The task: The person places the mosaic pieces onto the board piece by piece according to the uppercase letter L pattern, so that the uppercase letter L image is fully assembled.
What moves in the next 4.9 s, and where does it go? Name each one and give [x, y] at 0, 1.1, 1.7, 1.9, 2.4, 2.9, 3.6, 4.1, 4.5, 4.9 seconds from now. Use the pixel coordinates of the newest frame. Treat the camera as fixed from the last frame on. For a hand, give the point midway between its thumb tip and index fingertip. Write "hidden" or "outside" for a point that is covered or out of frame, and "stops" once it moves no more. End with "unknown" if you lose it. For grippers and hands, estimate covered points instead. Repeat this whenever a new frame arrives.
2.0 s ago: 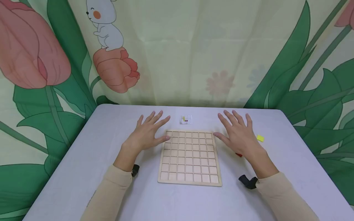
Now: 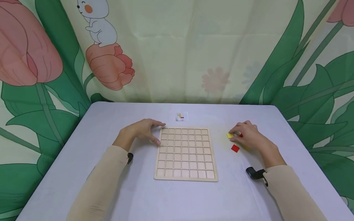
yellow square mosaic tile: [230, 135] [219, 129] [211, 128] [207, 127] [197, 127] [186, 127] [178, 131] [178, 135] stops
right hand: [232, 138] [221, 132] [213, 131] [209, 129] [198, 128] [188, 129] [179, 133] [179, 137] stops

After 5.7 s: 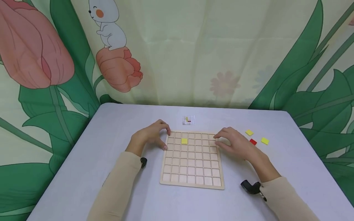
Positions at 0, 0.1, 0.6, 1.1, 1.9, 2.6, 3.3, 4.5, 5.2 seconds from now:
yellow square mosaic tile: [257, 155] [257, 155] [257, 155] [257, 155] [257, 155] [257, 155] [257, 155] [241, 136] [222, 130]
right hand: [218, 141] [220, 142] [236, 138] [253, 142] [258, 152] [261, 157] [261, 158] [244, 139] [226, 133]

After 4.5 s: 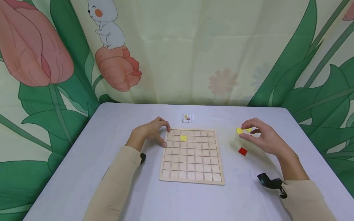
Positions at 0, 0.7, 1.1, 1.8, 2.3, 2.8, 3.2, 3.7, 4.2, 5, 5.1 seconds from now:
yellow square mosaic tile: [240, 131] [220, 125] [208, 126] [196, 131] [187, 141] [183, 144] stops
right hand: [243, 134] [225, 128] [211, 128] [198, 133] [190, 143] [186, 146] [186, 145] [187, 145] [199, 142] [223, 127] [225, 127]

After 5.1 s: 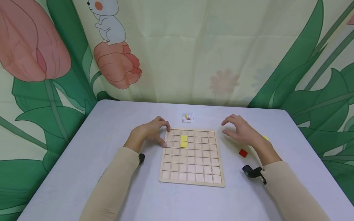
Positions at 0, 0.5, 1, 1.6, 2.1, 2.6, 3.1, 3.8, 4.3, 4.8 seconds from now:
yellow square mosaic tile: [249, 131] [249, 131] [249, 131] [249, 131] [249, 130] [246, 127] [234, 126] [220, 129] [205, 131] [193, 141]
right hand: [225, 128] [236, 125] [242, 125] [250, 128] [250, 130] [247, 127] [236, 128] [222, 131] [206, 134] [194, 143]

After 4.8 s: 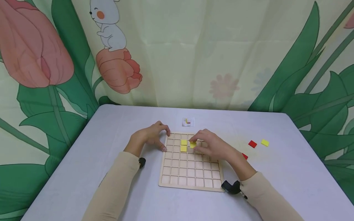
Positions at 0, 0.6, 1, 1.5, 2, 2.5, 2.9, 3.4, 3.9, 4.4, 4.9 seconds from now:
yellow square mosaic tile: [193, 145] [185, 152] [184, 154] stops
right hand: [194, 147] [185, 153] [184, 155] [189, 152] [212, 145] [232, 142] [244, 142] [250, 141] [257, 140] [263, 142] [266, 142]

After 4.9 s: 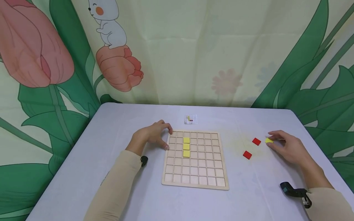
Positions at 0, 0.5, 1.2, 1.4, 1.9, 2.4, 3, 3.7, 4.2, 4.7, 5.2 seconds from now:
yellow square mosaic tile: [269, 141] [267, 140] [248, 130] [240, 133] [225, 135] [207, 139] [195, 148] [185, 161] stops
right hand: [270, 139] [269, 138] [250, 129] [243, 131] [226, 134] [208, 138] [195, 149] [184, 160] [184, 160] [203, 153] [224, 149]

